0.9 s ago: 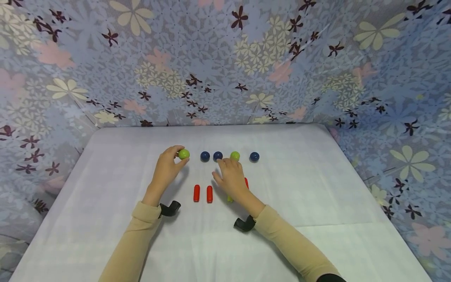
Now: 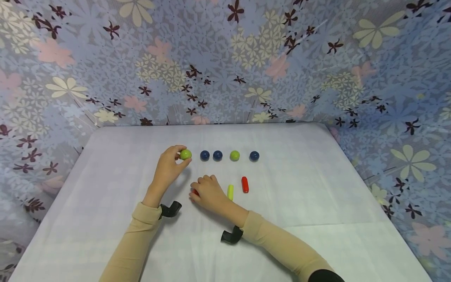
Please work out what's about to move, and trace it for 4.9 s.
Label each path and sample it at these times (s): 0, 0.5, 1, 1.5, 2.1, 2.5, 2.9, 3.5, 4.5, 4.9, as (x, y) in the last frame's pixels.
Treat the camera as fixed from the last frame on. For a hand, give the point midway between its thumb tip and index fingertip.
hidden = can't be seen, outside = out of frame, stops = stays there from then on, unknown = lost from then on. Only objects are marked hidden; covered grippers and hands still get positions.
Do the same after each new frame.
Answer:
green magnetic ball: (185, 154) (186, 154) (186, 151) (194, 152) (195, 151) (192, 151) (189, 154) (181, 150) stops
red magnetic rod: (195, 193) (193, 193) (204, 166) (216, 147) (210, 149) (207, 150) (204, 153) (196, 149) stops
left hand: (195, 154) (195, 154) (195, 151) (203, 153) (204, 151) (205, 151) (206, 156) (198, 152) stops
right hand: (198, 192) (197, 191) (209, 166) (222, 146) (217, 148) (214, 149) (211, 152) (214, 147) (206, 148) (207, 150)

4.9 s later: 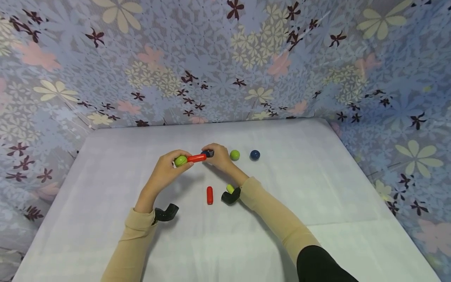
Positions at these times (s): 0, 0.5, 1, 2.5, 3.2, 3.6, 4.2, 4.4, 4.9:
green magnetic ball: (180, 161) (180, 161) (181, 161) (183, 152) (185, 148) (190, 149) (187, 147) stops
red magnetic rod: (197, 157) (196, 158) (196, 159) (199, 155) (195, 159) (191, 161) stops
blue magnetic ball: (206, 154) (208, 152) (213, 153) (215, 159) (204, 169) (192, 175) (189, 174) stops
left hand: (199, 161) (198, 161) (198, 161) (197, 151) (194, 147) (195, 148) (192, 147) stops
right hand: (208, 155) (212, 151) (217, 153) (217, 158) (206, 168) (196, 175) (212, 184) (211, 191) (214, 192)

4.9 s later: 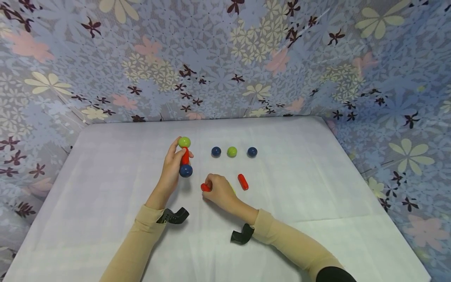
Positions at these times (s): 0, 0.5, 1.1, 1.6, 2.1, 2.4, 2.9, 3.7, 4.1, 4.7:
green magnetic ball: (184, 142) (186, 143) (186, 143) (187, 143) (188, 146) (189, 151) (191, 156) (191, 160) stops
red magnetic rod: (185, 157) (186, 157) (187, 158) (188, 158) (188, 160) (189, 165) (193, 170) stops
blue magnetic ball: (185, 171) (186, 171) (187, 172) (188, 172) (187, 175) (188, 178) (192, 183) stops
red magnetic rod: (206, 187) (209, 175) (205, 170) (205, 171) (203, 173) (202, 175) (206, 180) stops
left hand: (189, 143) (190, 142) (192, 143) (193, 144) (195, 147) (197, 152) (198, 157) stops
right hand: (211, 189) (211, 174) (208, 169) (207, 170) (206, 172) (206, 175) (210, 179) (221, 151) stops

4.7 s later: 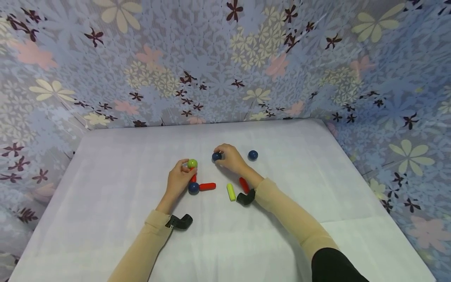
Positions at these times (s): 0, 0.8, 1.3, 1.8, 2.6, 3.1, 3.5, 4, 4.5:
blue magnetic ball: (216, 157) (221, 173) (221, 182) stops
red magnetic rod: (244, 185) (244, 185) hidden hidden hidden hidden hidden (243, 184) (238, 173)
left hand: (199, 164) (199, 164) (199, 164) (198, 164) (213, 185) stops
right hand: (221, 157) (225, 172) (225, 181) (224, 181) (224, 181) (225, 181) (227, 177) (244, 176) (240, 169)

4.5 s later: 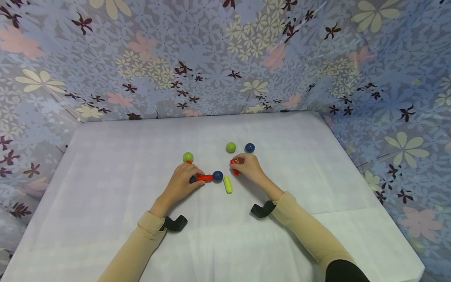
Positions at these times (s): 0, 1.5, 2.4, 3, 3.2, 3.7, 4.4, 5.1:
red magnetic rod: (235, 167) (217, 163) stops
green magnetic ball: (230, 147) (230, 147) (229, 148) (220, 152) stops
right hand: (237, 162) (223, 156) (232, 147) (224, 150) (223, 152) (223, 155) (229, 154) (232, 187)

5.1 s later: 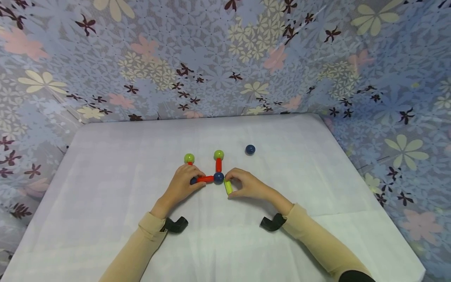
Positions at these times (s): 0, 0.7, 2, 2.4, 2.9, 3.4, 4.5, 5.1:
green magnetic ball: (218, 155) (218, 155) (218, 155) (212, 157) stops
blue magnetic ball: (250, 150) (250, 150) (250, 150) (250, 150) (250, 150) (250, 150) (251, 154) (243, 185)
right hand: (232, 188) (230, 193) (230, 184) (227, 183) (224, 181) (223, 179) (253, 153) (246, 184)

